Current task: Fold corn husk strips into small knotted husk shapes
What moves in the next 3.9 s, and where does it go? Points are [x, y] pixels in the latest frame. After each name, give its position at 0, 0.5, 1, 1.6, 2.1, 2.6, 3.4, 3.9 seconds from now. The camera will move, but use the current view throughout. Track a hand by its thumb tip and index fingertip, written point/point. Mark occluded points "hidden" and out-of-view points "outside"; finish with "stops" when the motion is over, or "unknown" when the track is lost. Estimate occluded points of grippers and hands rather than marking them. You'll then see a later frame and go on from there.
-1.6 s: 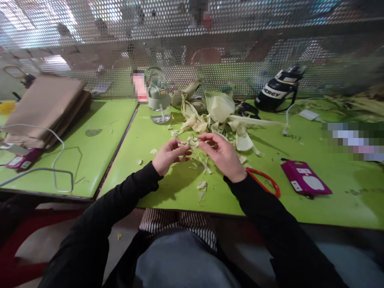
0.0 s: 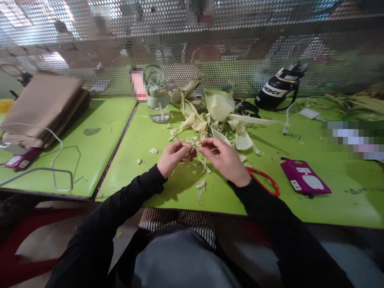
small knotted corn husk shape: [195, 147] [179, 150] [175, 145] [173, 140] [175, 142] [176, 142] [174, 140] [166, 132]
red and yellow handled scissors: [250, 173] [241, 173] [262, 157] [211, 159] [208, 158] [207, 159] [211, 160] [197, 164]
left hand: [192, 145]/[190, 150] [184, 144]/[183, 145] [178, 141]/[177, 143] [177, 139]/[174, 141] [179, 141]/[178, 142] [180, 143]/[178, 143] [176, 139]/[174, 139] [168, 133]/[165, 131]
right hand: [202, 148]/[203, 146] [253, 185]/[252, 180] [264, 165]/[272, 157] [200, 164]/[212, 163] [198, 164]/[211, 166] [197, 166]/[213, 170] [200, 166]/[212, 168] [193, 173]/[195, 175]

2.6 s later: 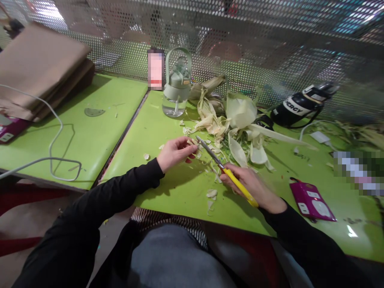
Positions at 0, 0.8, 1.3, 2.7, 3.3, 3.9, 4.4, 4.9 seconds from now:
small knotted corn husk shape: [193, 144] [191, 142] [184, 131] [192, 137] [193, 142] [201, 157] [201, 165] [200, 166]
red and yellow handled scissors: [225, 170] [229, 171] [214, 172] [215, 172] [234, 168] [244, 175] [249, 181] [245, 177]
left hand: [197, 146]/[196, 146] [195, 141]/[191, 141] [186, 133]/[183, 130] [193, 141]/[190, 137] [196, 143]/[190, 144] [202, 163]/[196, 159] [205, 168]/[199, 169] [202, 174]/[199, 171]
right hand: [214, 176]/[228, 181] [216, 176]/[226, 178] [212, 184]/[207, 183] [206, 174]/[208, 183] [219, 177]/[231, 170] [235, 189]/[242, 173] [244, 197]/[249, 181] unknown

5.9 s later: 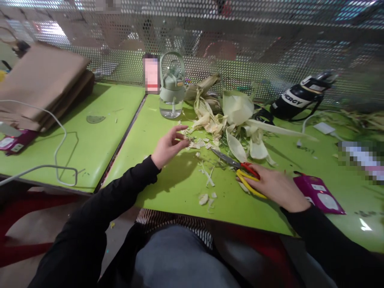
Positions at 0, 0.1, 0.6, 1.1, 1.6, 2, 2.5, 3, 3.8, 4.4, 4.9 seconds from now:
small knotted corn husk shape: [185, 139] [190, 144] [193, 146] [193, 135] [197, 140] [197, 141] [198, 142] [201, 147] [201, 149] [200, 143] [199, 145]
red and yellow handled scissors: [238, 168] [239, 168] [239, 176] [222, 175] [222, 174] [223, 173] [228, 182] [233, 193] [231, 189] [229, 199] hidden
left hand: [188, 142]/[188, 133] [189, 142]/[189, 138] [191, 139]/[190, 136] [193, 137]/[191, 129] [196, 141]/[193, 135] [197, 142]/[194, 136] [198, 143]/[194, 137] [203, 145]/[196, 138] [204, 150]/[200, 142] [202, 144]/[200, 136] [197, 143]/[195, 139]
right hand: [241, 174]/[244, 169] [241, 174]/[243, 168] [236, 186]/[233, 182] [225, 181]/[213, 185] stops

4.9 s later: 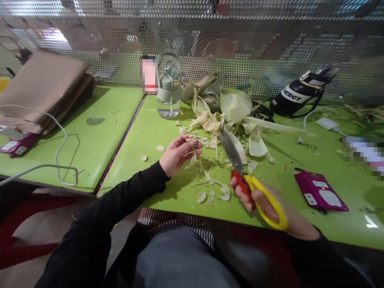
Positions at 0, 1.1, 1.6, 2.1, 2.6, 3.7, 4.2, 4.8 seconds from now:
small knotted corn husk shape: [196, 144] [193, 139] [193, 139] [193, 145] [201, 149] [206, 143] [207, 142] [201, 139]
red and yellow handled scissors: hidden [220, 174] [222, 174] [227, 168] [244, 165] stops
left hand: [194, 142]/[191, 138] [194, 142]/[191, 137] [195, 142]/[191, 136] [192, 142]/[193, 138] [203, 145]/[201, 139] [207, 139]/[202, 140] [207, 139]/[202, 138] [205, 133]/[199, 133]

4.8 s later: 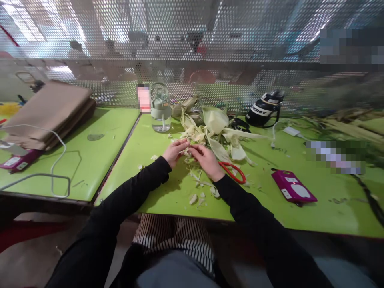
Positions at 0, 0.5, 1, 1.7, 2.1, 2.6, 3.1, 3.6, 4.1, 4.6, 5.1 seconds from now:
small knotted corn husk shape: [189, 147] [196, 148] [195, 148] [195, 149] [194, 150] [196, 150] [198, 148] [196, 152] [196, 153] [199, 155] [198, 148]
left hand: [191, 141]/[187, 142] [198, 148]/[193, 148] [195, 143]/[191, 146] [190, 144]/[190, 147] [189, 144]/[189, 146] [197, 148]/[192, 147] [199, 148]/[192, 147] [199, 146]/[192, 149] [197, 147]/[195, 150] [201, 151]/[195, 151] [203, 152]/[195, 146]
right hand: [189, 148]/[188, 148] [195, 145]/[196, 143] [198, 145]/[199, 148] [199, 146]/[199, 149] [199, 147]/[200, 149] [198, 147]/[199, 149] [196, 148]/[197, 148] [197, 148]/[199, 151] [198, 149]/[199, 146] [200, 151]/[199, 153] [200, 148]/[201, 151]

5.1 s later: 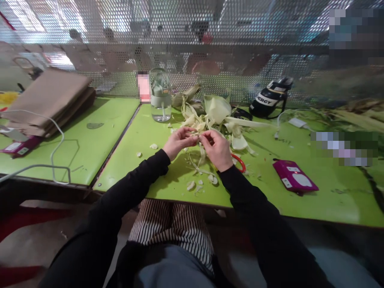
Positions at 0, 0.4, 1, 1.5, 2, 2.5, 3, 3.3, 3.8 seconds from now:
left hand: [202, 138]/[195, 133] [202, 142]/[198, 141] [197, 136]/[193, 133] [195, 134]/[193, 136] [194, 138]/[193, 137] [192, 135]/[191, 137] [200, 140]/[195, 140] [200, 142]/[196, 141] [199, 124]/[191, 129]
right hand: [200, 135]/[201, 139] [197, 136]/[198, 134] [209, 126]/[204, 130] [198, 136]/[199, 136] [199, 134]/[199, 136] [200, 134]/[201, 138] [198, 132]/[197, 129] [196, 130]/[198, 133] [194, 132]/[194, 136]

